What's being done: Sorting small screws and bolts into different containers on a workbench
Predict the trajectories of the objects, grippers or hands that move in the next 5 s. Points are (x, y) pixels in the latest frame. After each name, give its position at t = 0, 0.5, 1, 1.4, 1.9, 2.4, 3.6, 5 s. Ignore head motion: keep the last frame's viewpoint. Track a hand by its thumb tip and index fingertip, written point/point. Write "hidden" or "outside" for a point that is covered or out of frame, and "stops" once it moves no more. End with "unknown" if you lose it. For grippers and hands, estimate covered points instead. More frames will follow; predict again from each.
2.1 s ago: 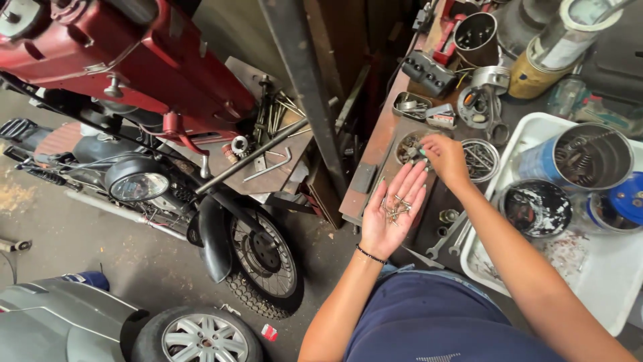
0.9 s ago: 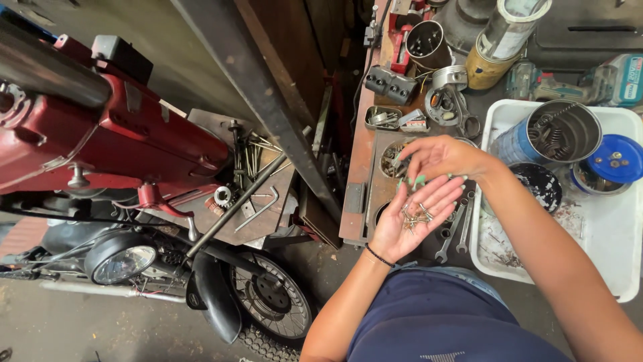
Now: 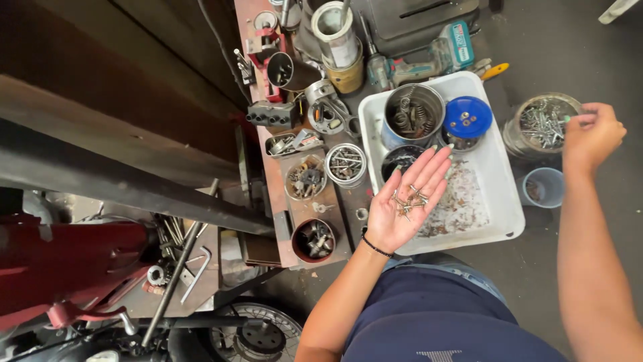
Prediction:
handful of long screws: (410, 200) (457, 188) (454, 195) (423, 208) (386, 216) (315, 242) (455, 209) (504, 185)
left hand: (398, 169)/(433, 152) (442, 156)/(478, 139) (432, 174)/(454, 167) (404, 189)/(422, 183) (362, 197)/(381, 190) (298, 223)/(313, 203) (422, 179)/(435, 143) (504, 179)/(482, 121)
right hand: (584, 122)/(583, 108) (512, 137)/(505, 137) (470, 177)/(454, 171) (423, 197)/(413, 196) (375, 209)/(360, 207) (320, 172)/(307, 165) (485, 171)/(452, 154) (525, 150)/(492, 144)

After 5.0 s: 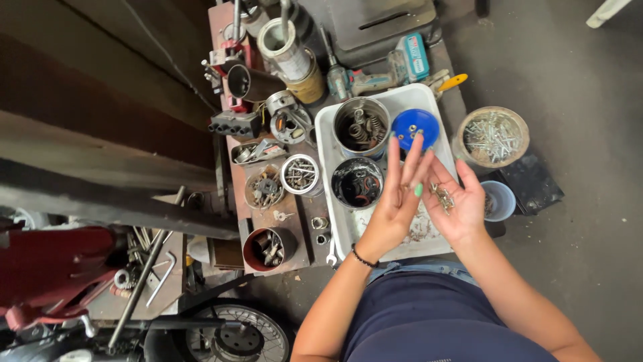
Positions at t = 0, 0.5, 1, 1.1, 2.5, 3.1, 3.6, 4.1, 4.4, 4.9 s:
handful of long screws: (442, 197) (433, 193) (433, 189) (432, 190) (420, 201) hidden hidden (420, 201) (426, 199) (464, 189)
left hand: (419, 194)/(392, 138) (378, 204)/(350, 157) (257, 201)/(253, 167) (264, 194)/(253, 165) (416, 195)/(415, 190) (410, 202)/(413, 202) (414, 202)/(416, 208) (406, 188)/(410, 181) (383, 213)/(388, 209) (385, 232)/(384, 217)
right hand: (461, 162)/(432, 156) (451, 156)/(424, 150) (449, 155)/(428, 146) (452, 157)/(430, 147) (447, 158)/(404, 146) (448, 162)/(404, 148) (434, 164)/(389, 154) (449, 165)/(407, 150) (466, 162)/(416, 148) (480, 156)/(457, 158)

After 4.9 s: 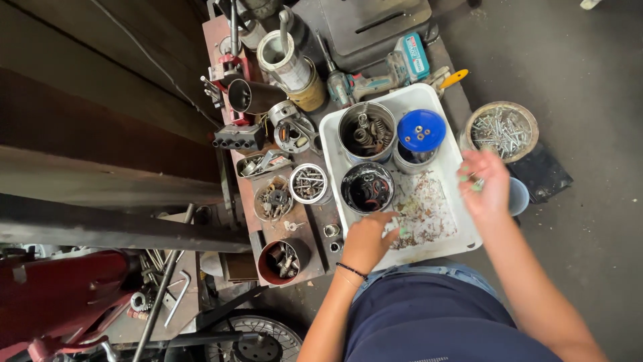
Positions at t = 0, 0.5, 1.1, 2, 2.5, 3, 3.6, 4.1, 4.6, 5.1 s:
black round tin: (367, 188) (367, 188) (368, 186) (346, 188) (344, 203) (372, 185) stops
pile of small mixed screws: (417, 215) (417, 215) (417, 215) (417, 215) (417, 215) (417, 215) (417, 215) (417, 215) (406, 238) (409, 240)
left hand: (399, 232)/(397, 217) (386, 235)/(390, 223) (377, 215)/(379, 203) (350, 221)/(350, 220) (350, 234)/(352, 237) (374, 214)/(374, 217) (371, 214)/(372, 217) (381, 225)/(384, 214) (385, 237)/(381, 224) (394, 234)/(394, 232)
right hand: (490, 149)/(466, 152) (499, 100)/(511, 119) (451, 167)/(447, 164) (398, 199)/(389, 192) (388, 200)/(381, 191) (421, 185)/(414, 176) (428, 187)/(421, 177) (441, 195)/(438, 189) (407, 204)/(397, 200) (407, 206)/(397, 206)

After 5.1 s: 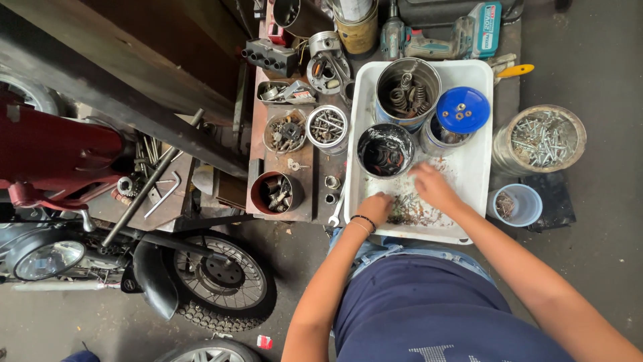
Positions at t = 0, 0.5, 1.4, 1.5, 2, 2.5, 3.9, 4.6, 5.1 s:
pile of small mixed screws: (410, 208) (406, 209) (408, 213) (408, 212) (405, 217) (403, 215) hidden (454, 187) (439, 154)
left hand: (391, 205)/(391, 203) (398, 214)/(393, 216) (399, 209)/(401, 202) (395, 206)/(397, 200) (399, 212)/(397, 214) (393, 212)/(395, 207) (422, 181)/(448, 194) (440, 168)/(455, 162) (429, 161)/(462, 159)
right hand: (416, 181)/(406, 177) (414, 184)/(408, 173) (413, 204)/(406, 200) (415, 201)/(404, 197) (411, 214)/(405, 215) (404, 211)/(402, 214) (427, 172)/(434, 194) (485, 180)/(465, 176) (463, 187)/(464, 180)

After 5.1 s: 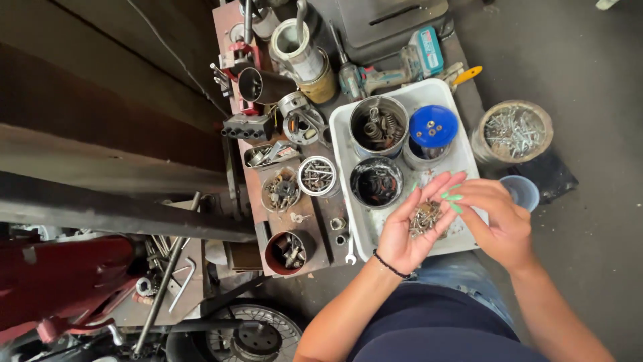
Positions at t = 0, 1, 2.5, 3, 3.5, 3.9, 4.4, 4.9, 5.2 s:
pile of small mixed screws: (424, 216) (394, 230) (393, 212) (396, 214) (408, 211) (405, 206) (415, 210) (410, 210) (409, 208)
left hand: (420, 188)/(449, 177) (395, 205)/(423, 195) (377, 189)/(399, 169) (389, 184)/(417, 170) (396, 183)/(429, 174) (392, 180)/(420, 164) (388, 180)/(430, 168) (401, 184)/(427, 167) (404, 184)/(424, 166)
right hand: (458, 205)/(457, 199) (410, 246)/(395, 235) (441, 135)/(443, 122) (405, 216)/(386, 207) (457, 205)/(460, 190) (543, 201)/(543, 182) (424, 225)/(412, 221) (420, 208)/(416, 196) (420, 203)/(410, 196)

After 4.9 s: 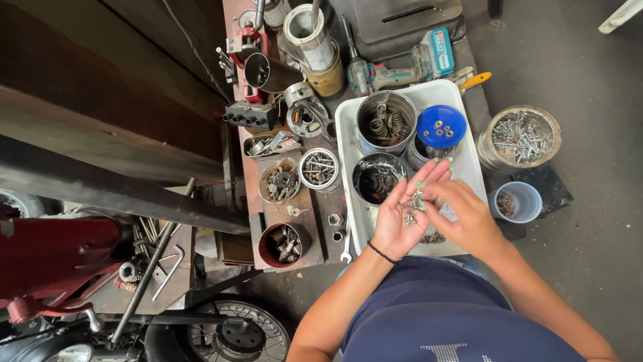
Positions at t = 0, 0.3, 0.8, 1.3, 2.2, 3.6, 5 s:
left hand: (405, 179)/(433, 163) (408, 179)/(430, 162) (403, 177)/(425, 160) (409, 179)/(431, 162) (406, 180)/(427, 162) (395, 176)/(416, 160) (408, 183)/(435, 166)
right hand: (424, 203)/(421, 189) (425, 198)/(415, 189) (468, 188)/(466, 180) (504, 190)/(504, 177) (466, 193)/(466, 188) (447, 201)/(429, 192) (446, 200)/(448, 204)

